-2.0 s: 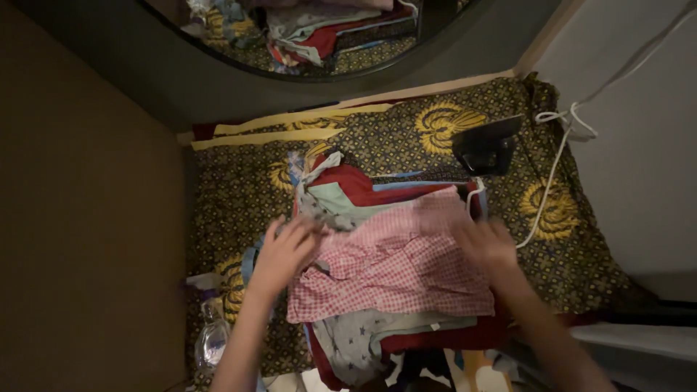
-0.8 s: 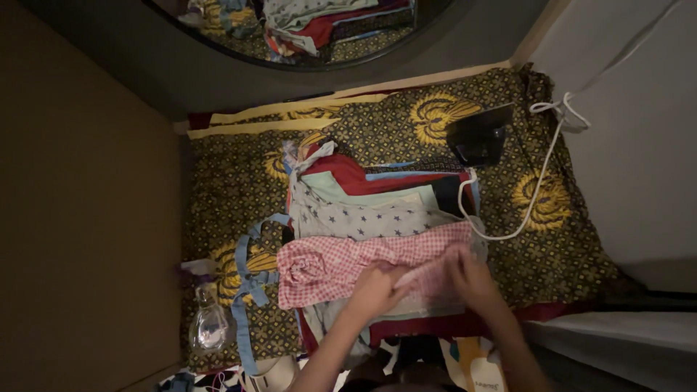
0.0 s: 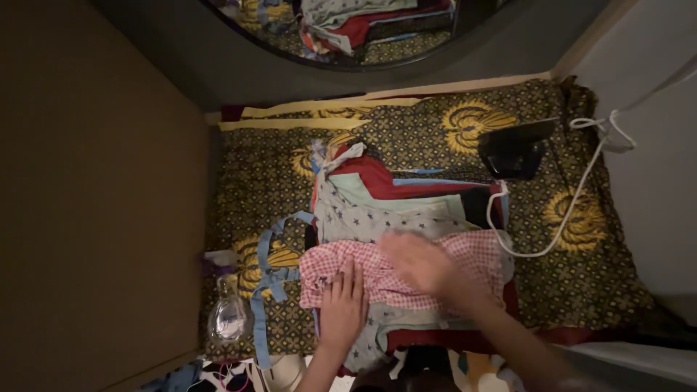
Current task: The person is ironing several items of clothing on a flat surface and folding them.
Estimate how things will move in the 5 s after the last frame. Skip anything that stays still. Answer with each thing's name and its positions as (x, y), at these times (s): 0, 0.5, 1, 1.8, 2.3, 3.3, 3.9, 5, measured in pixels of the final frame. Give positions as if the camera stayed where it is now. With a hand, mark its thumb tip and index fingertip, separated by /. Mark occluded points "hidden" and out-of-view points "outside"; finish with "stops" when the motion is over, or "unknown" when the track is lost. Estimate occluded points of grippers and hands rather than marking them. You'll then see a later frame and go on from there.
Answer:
pink gingham garment: (394, 278) (400, 265) (402, 270) (422, 260) (394, 267) (410, 272) (366, 274) (358, 285)
black clothes iron: (515, 150) (515, 150) (515, 150) (388, 270) (485, 266) (598, 275) (492, 259) (451, 254)
left hand: (366, 295)/(355, 265) (370, 271)/(366, 244) (359, 263)/(351, 239) (327, 270)/(316, 248) (326, 270)/(313, 249) (476, 286)/(481, 253) (383, 292)/(378, 284) (396, 315)/(384, 286)
right hand: (397, 260)/(392, 240) (401, 300)/(375, 273) (520, 171)/(552, 168) (377, 256)/(400, 246) (475, 245)/(494, 240) (611, 260)/(633, 271) (493, 256)/(514, 246) (438, 233)/(461, 235)

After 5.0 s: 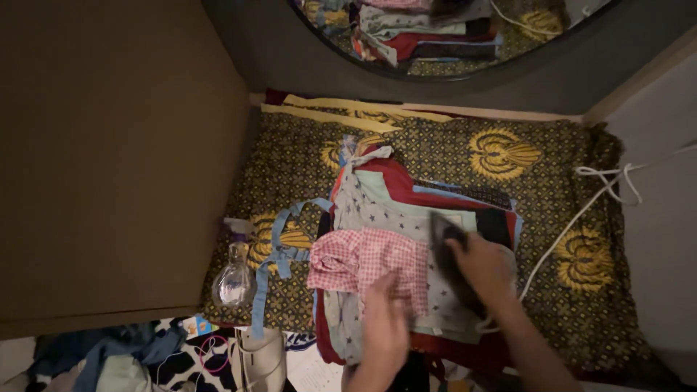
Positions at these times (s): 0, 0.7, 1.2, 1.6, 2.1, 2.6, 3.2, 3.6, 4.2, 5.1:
pink gingham garment: (368, 265) (346, 258) (327, 266) (327, 254) (317, 233) (280, 147) (285, 127) (279, 130) stops
black clothes iron: (457, 264) (494, 265) (349, 265) (381, 263) (482, 237) (479, 230) (493, 229) (570, 225) (581, 127) (428, 241)
grey star-print onesie: (397, 222) (397, 222) (397, 222) (397, 222) (397, 222) (397, 222) (397, 222) (397, 222) (397, 222) (417, 277)
left hand: (397, 305)/(390, 277) (330, 269)/(330, 243) (303, 259)/(295, 246) (315, 264)/(288, 229) (312, 254)/(293, 234) (280, 150)/(278, 142) (264, 121)/(277, 118) (387, 224)/(378, 212) (458, 268)/(479, 212) (369, 303)/(367, 286)
right hand: (449, 241)/(470, 248) (496, 252)/(519, 256) (337, 257)/(358, 246) (363, 243)/(379, 237) (492, 222)/(510, 241) (494, 218)/(508, 219) (505, 230)/(519, 240) (597, 230)/(610, 242) (585, 149)/(617, 143) (414, 260)/(429, 246)

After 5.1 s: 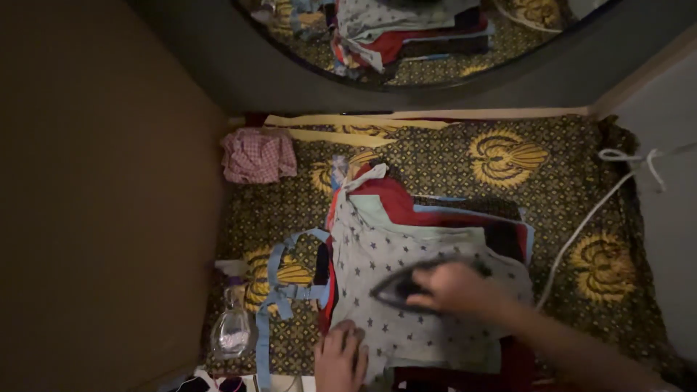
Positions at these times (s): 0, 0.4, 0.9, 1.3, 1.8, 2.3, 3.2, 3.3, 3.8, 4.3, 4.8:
black clothes iron: (427, 285) (432, 290) (451, 307) (463, 316) (475, 308) (495, 304) (554, 315) (543, 307) (387, 273) (390, 261) (392, 349)
grey star-print onesie: (419, 310) (418, 314) (423, 298) (423, 298) (423, 298) (423, 298) (423, 298) (423, 298) (423, 298) (423, 298) (416, 280)
left hand: (369, 356)/(365, 336) (365, 362)/(357, 353) (394, 305)/(385, 276) (394, 290)/(383, 261) (421, 323)/(426, 285) (429, 342)/(430, 285) (430, 363)/(433, 293) (428, 350)/(423, 294) (386, 345)/(339, 324) (394, 361)/(335, 320) outside
right hand: (413, 307)/(428, 288) (410, 294)/(428, 280) (431, 285)/(454, 282) (452, 288)/(476, 293) (463, 280)/(484, 288) (487, 274)/(508, 280) (535, 301)/(558, 297) (526, 296)/(551, 292) (361, 284)/(367, 257) (367, 249)/(389, 239) (374, 357)/(384, 332)

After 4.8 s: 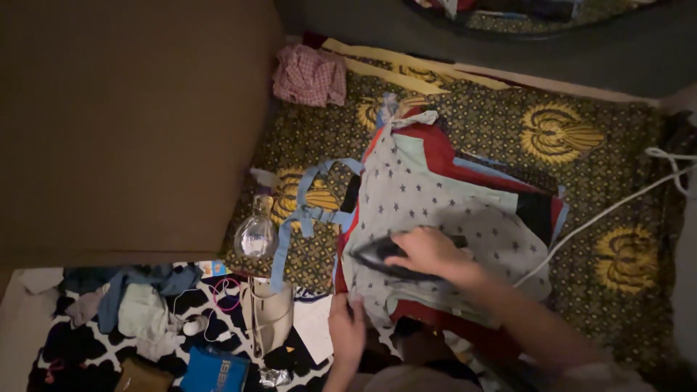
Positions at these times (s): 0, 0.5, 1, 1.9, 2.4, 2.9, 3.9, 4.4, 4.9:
black clothes iron: (407, 258) (424, 281) (520, 278) (515, 225) (581, 235) (648, 141) (623, 157) stops
grey star-print onesie: (436, 223) (439, 230) (437, 242) (451, 227) (451, 227) (451, 227) (451, 227) (452, 231) (446, 231)
left hand: (359, 300)/(352, 305) (342, 303)/(345, 311) (348, 301)/(350, 305) (463, 227)/(461, 194) (476, 225)/(460, 174) (515, 260)/(523, 221) (440, 300)/(453, 264) (376, 284)/(359, 272) (363, 309)/(359, 315)
right hand: (387, 262)/(402, 246) (403, 285)/(415, 266) (509, 259)/(531, 258) (501, 208)/(522, 207) (598, 205)/(613, 222) (673, 160)/(651, 166) (480, 290)/(475, 264) (436, 291)/(432, 276) (453, 285)/(446, 269)

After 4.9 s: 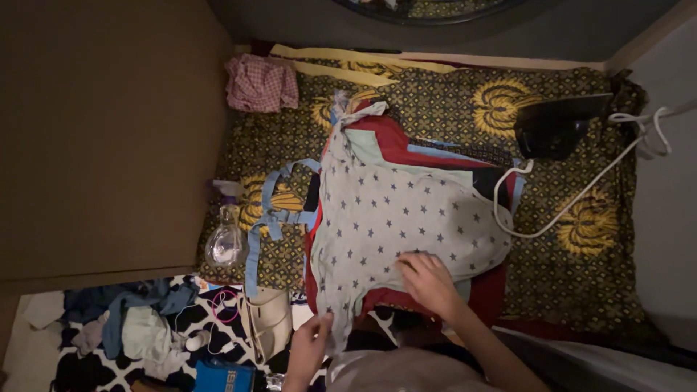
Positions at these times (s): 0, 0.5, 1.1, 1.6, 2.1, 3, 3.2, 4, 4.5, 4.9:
black clothes iron: (554, 127) (554, 127) (554, 127) (554, 127) (554, 127) (554, 127) (554, 127) (554, 127) (531, 138) (416, 226)
grey star-print onesie: (403, 225) (408, 217) (411, 203) (406, 216) (407, 213) (398, 211) (397, 209) (400, 210) (409, 201) (408, 195)
left hand: (327, 317)/(327, 323) (305, 272)/(319, 272) (348, 225)/(339, 218) (324, 222)/(320, 220) (337, 231)/(324, 225) (335, 233)/(324, 223) (327, 245)/(330, 233) (323, 238)/(323, 232) (367, 230)/(375, 202) (341, 226)/(341, 205)
right hand: (408, 279)/(398, 265) (475, 269)/(466, 251) (452, 241)/(456, 241) (448, 255)/(453, 254) (344, 240)/(367, 221) (409, 147)/(404, 138) (468, 209)/(460, 220) (542, 161)/(586, 159) (535, 147)/(552, 150) (395, 235)/(411, 222)

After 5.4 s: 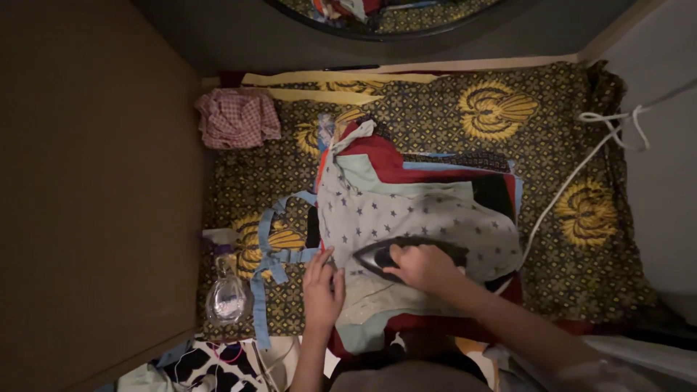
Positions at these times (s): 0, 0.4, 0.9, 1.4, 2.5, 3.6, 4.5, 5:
black clothes iron: (407, 259) (420, 261) (431, 262) (492, 216) (517, 133) stops
grey star-print onesie: (408, 225) (411, 227) (410, 228) (407, 238) (420, 218) (395, 265) (401, 274) (400, 276)
left hand: (341, 272)/(336, 269) (339, 271)/(335, 270) (339, 271)/(334, 268) (362, 260)/(354, 239) (359, 177)/(344, 158) (316, 256)/(314, 252) (356, 263)/(345, 250) (359, 253)/(348, 245)
right hand: (389, 275)/(403, 259) (401, 273)/(417, 259) (413, 272)/(429, 260) (500, 211)/(516, 203) (476, 164)/(482, 153) (445, 278)/(436, 264) (450, 268)/(456, 260) (451, 274)/(462, 265)

